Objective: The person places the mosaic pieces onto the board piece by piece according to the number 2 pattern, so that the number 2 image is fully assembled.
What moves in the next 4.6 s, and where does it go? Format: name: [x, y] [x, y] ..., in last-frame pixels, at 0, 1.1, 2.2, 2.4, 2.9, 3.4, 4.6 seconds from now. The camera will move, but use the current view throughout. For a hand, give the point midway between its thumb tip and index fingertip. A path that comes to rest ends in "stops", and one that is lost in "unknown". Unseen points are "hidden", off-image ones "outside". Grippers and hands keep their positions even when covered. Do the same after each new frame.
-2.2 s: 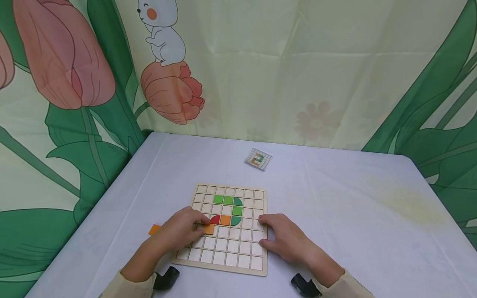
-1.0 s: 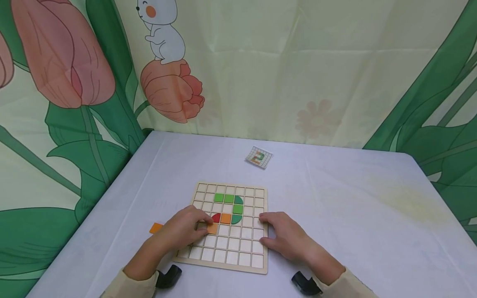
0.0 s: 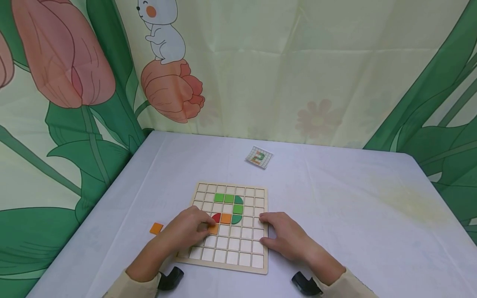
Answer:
green square tile: hidden hidden [174, 230] [174, 230] [175, 230] [175, 229] [191, 232]
left hand: [215, 231] [207, 226] [180, 230] [179, 232] [179, 233] [178, 231] [194, 235]

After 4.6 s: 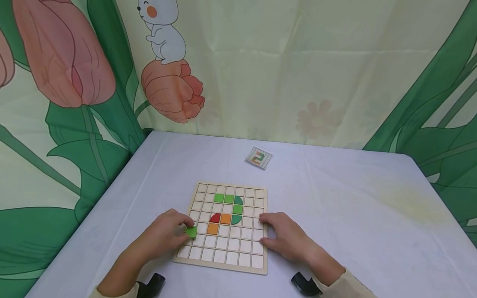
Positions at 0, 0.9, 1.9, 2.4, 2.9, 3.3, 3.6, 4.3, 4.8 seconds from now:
green square tile: [191, 233] [208, 241] stops
left hand: [194, 235] [208, 242] [212, 243] [215, 244] [209, 237] [196, 231] [188, 231] [175, 235] [173, 239]

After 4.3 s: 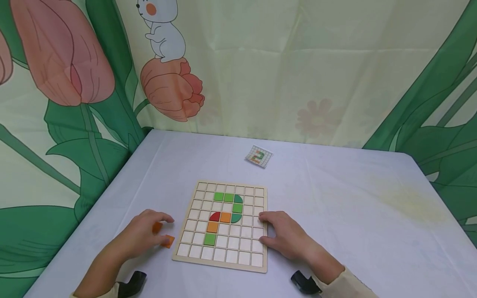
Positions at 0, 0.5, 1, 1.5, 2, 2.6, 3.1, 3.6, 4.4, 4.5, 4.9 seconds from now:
orange square tile: [168, 242] [169, 238] [171, 231] [174, 226] [174, 224] [175, 222] [177, 222] [183, 222] [201, 228] [204, 229] [212, 232]
left hand: [175, 234] [173, 237] [174, 234] [173, 229] [175, 227] [175, 225] [178, 225] [184, 226] [203, 231] [205, 232] [212, 234]

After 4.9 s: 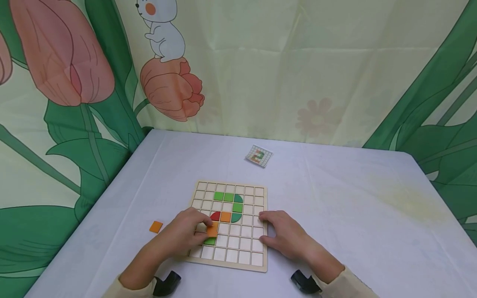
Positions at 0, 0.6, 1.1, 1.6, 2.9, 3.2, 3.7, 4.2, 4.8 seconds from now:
orange square tile: [212, 232] [215, 235] [218, 238] [221, 240] stops
left hand: [212, 234] [217, 237] [218, 239] [223, 242] [221, 237] [217, 234] [204, 225] [185, 224] [168, 226]

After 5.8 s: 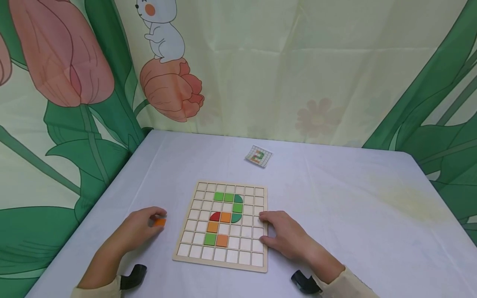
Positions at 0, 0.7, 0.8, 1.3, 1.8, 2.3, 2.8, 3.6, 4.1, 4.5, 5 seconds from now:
orange square tile: [160, 222] [163, 221] [163, 221] [168, 218] [181, 220] [192, 221] [200, 225] [211, 227] [216, 231] [221, 233] [225, 236]
left hand: [167, 224] [166, 224] [166, 223] [171, 221] [184, 223] [195, 224] [203, 228] [212, 230] [218, 233] [223, 234] [228, 238]

